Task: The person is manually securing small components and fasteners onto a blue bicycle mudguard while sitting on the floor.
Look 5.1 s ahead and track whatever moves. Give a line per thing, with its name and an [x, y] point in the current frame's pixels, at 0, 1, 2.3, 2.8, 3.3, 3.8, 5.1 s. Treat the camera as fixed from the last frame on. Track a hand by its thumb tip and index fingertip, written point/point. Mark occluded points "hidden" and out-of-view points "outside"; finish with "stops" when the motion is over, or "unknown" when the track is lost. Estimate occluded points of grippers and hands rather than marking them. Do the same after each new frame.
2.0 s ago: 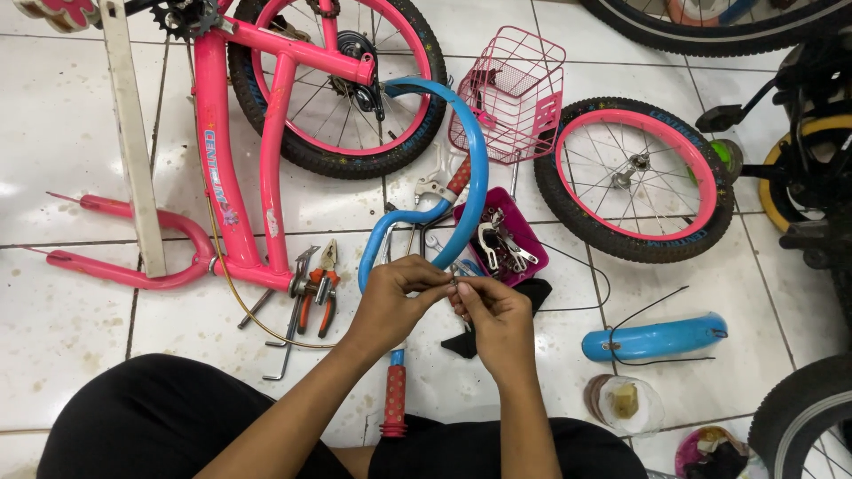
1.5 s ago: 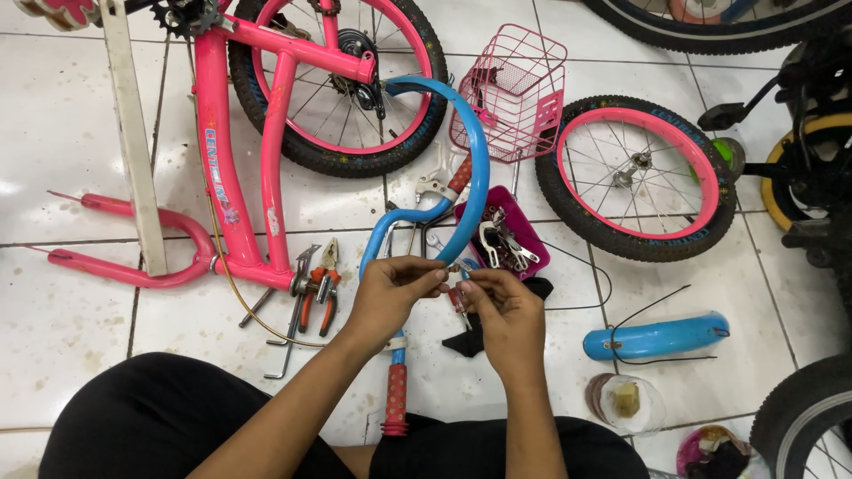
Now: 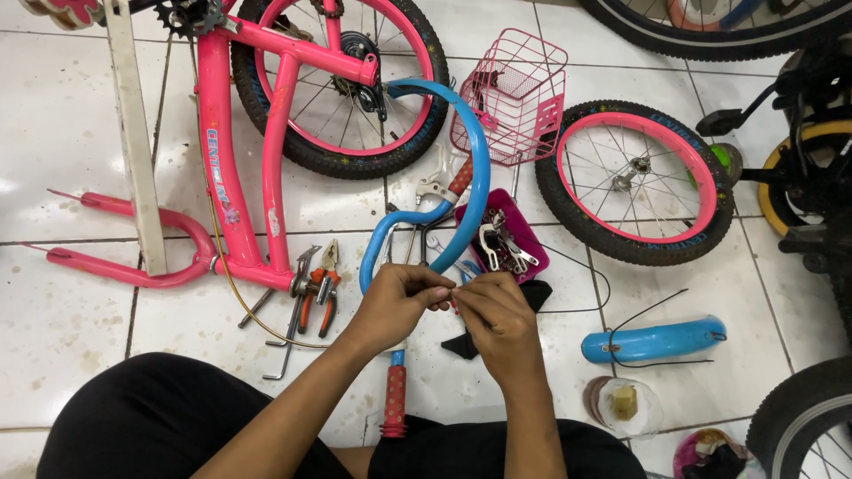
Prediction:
right hand: [456, 297]/[449, 292] [467, 295]/[473, 277] [452, 291]/[447, 287] [453, 288]/[450, 287] [452, 292]/[449, 289] [452, 292]/[449, 290] [456, 289]/[454, 285]

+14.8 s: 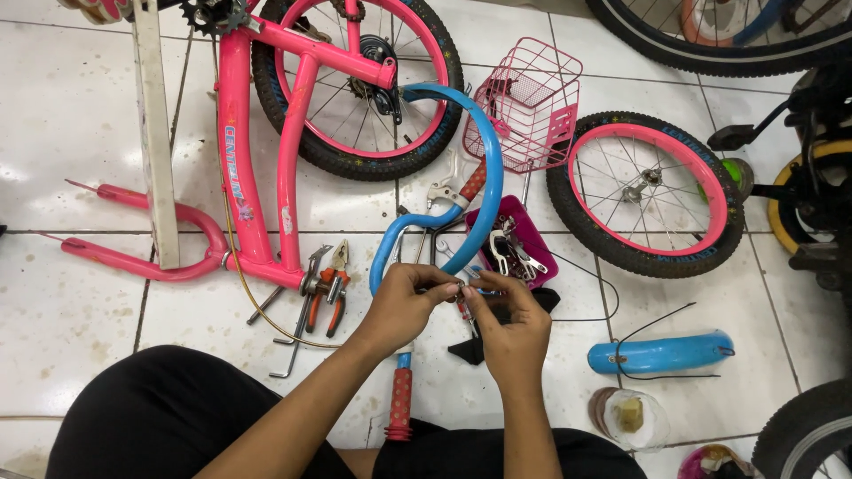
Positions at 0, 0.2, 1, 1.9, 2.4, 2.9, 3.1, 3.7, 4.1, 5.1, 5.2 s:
blue mudguard with wire stay: [660, 353] [660, 353] [660, 353] [660, 353] [660, 353] [660, 353] [660, 353] [660, 353] [660, 353] [668, 342] [673, 337]
left hand: [451, 291]/[460, 288] [454, 287]/[461, 287] [454, 289]/[460, 287] [453, 289]/[461, 287] [454, 288]/[461, 285] [453, 285]/[459, 282] [453, 281]/[458, 275] [447, 281]/[447, 278] [457, 310]/[458, 301] [589, 365]/[601, 325] [600, 374]/[609, 329]
right hand: [466, 295]/[480, 274] [463, 293]/[472, 274] [464, 296]/[472, 276] [462, 294]/[471, 273] [463, 295]/[475, 274] [460, 293]/[472, 274] [450, 298]/[466, 275] [475, 298]/[479, 289] [493, 294]/[508, 282] [630, 345]/[650, 328] [634, 347]/[656, 329]

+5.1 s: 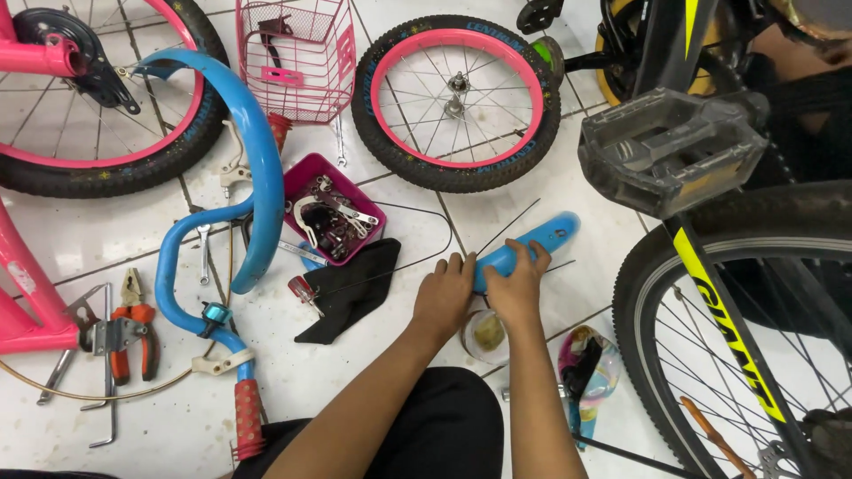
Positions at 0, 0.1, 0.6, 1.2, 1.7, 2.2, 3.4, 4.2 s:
blue mudguard with wire stay: [522, 253] [522, 248] [521, 229] [291, 218] [85, 326] [96, 262] outside outside
left hand: [468, 299]/[468, 256] [476, 304]/[473, 258] [478, 303]/[465, 262] [324, 333]/[312, 286] [183, 373]/[181, 326] [191, 342]/[181, 297] [81, 336]/[89, 288] [86, 336]/[100, 289]
right hand: [490, 269]/[508, 243] [491, 270]/[510, 244] [476, 267]/[494, 232] [292, 289]/[272, 241] [168, 321]/[177, 267] [322, 309]/[319, 281] [204, 286]/[198, 273] [282, 287]/[279, 276]

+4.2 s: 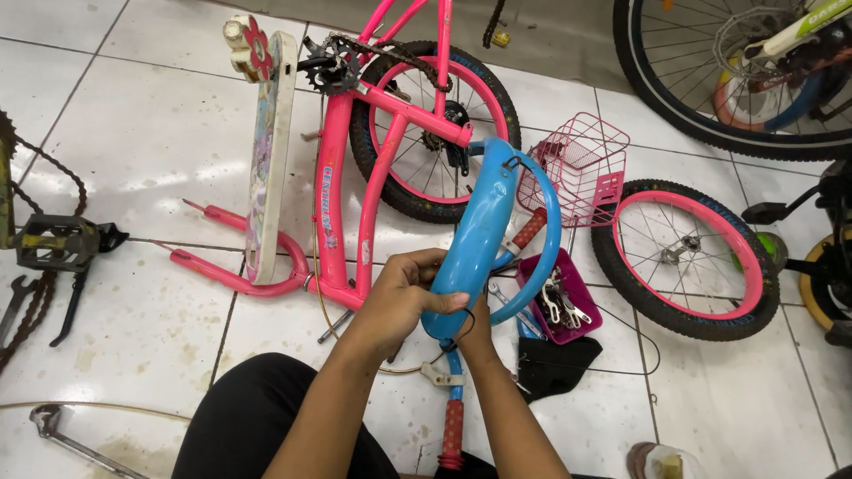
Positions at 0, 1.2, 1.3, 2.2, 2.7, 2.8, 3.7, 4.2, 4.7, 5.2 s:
blue mudguard with wire stay: [474, 237] [467, 237] [464, 236] [493, 247] [475, 251] [474, 251] [492, 259] [496, 264] [497, 254] [475, 249]
small metal wrench: hidden hidden hidden [558, 363] [509, 352] [504, 353] [487, 366] [477, 363] stops
left hand: [471, 297]/[468, 269] [469, 299]/[463, 266] [466, 298]/[463, 266] [489, 312]/[487, 274] [476, 294]/[475, 268] [476, 291]/[476, 268] [491, 309]/[488, 275] [493, 313]/[493, 279] [494, 321]/[497, 288] [479, 314]/[473, 281]
right hand: [463, 313]/[462, 303] [462, 305]/[466, 293] [467, 309]/[471, 298] [565, 338]/[557, 328] [516, 343]/[492, 339] [508, 351]/[486, 342] [486, 351]/[480, 337] [487, 351]/[479, 334] [487, 353]/[487, 337] [500, 361]/[488, 362]

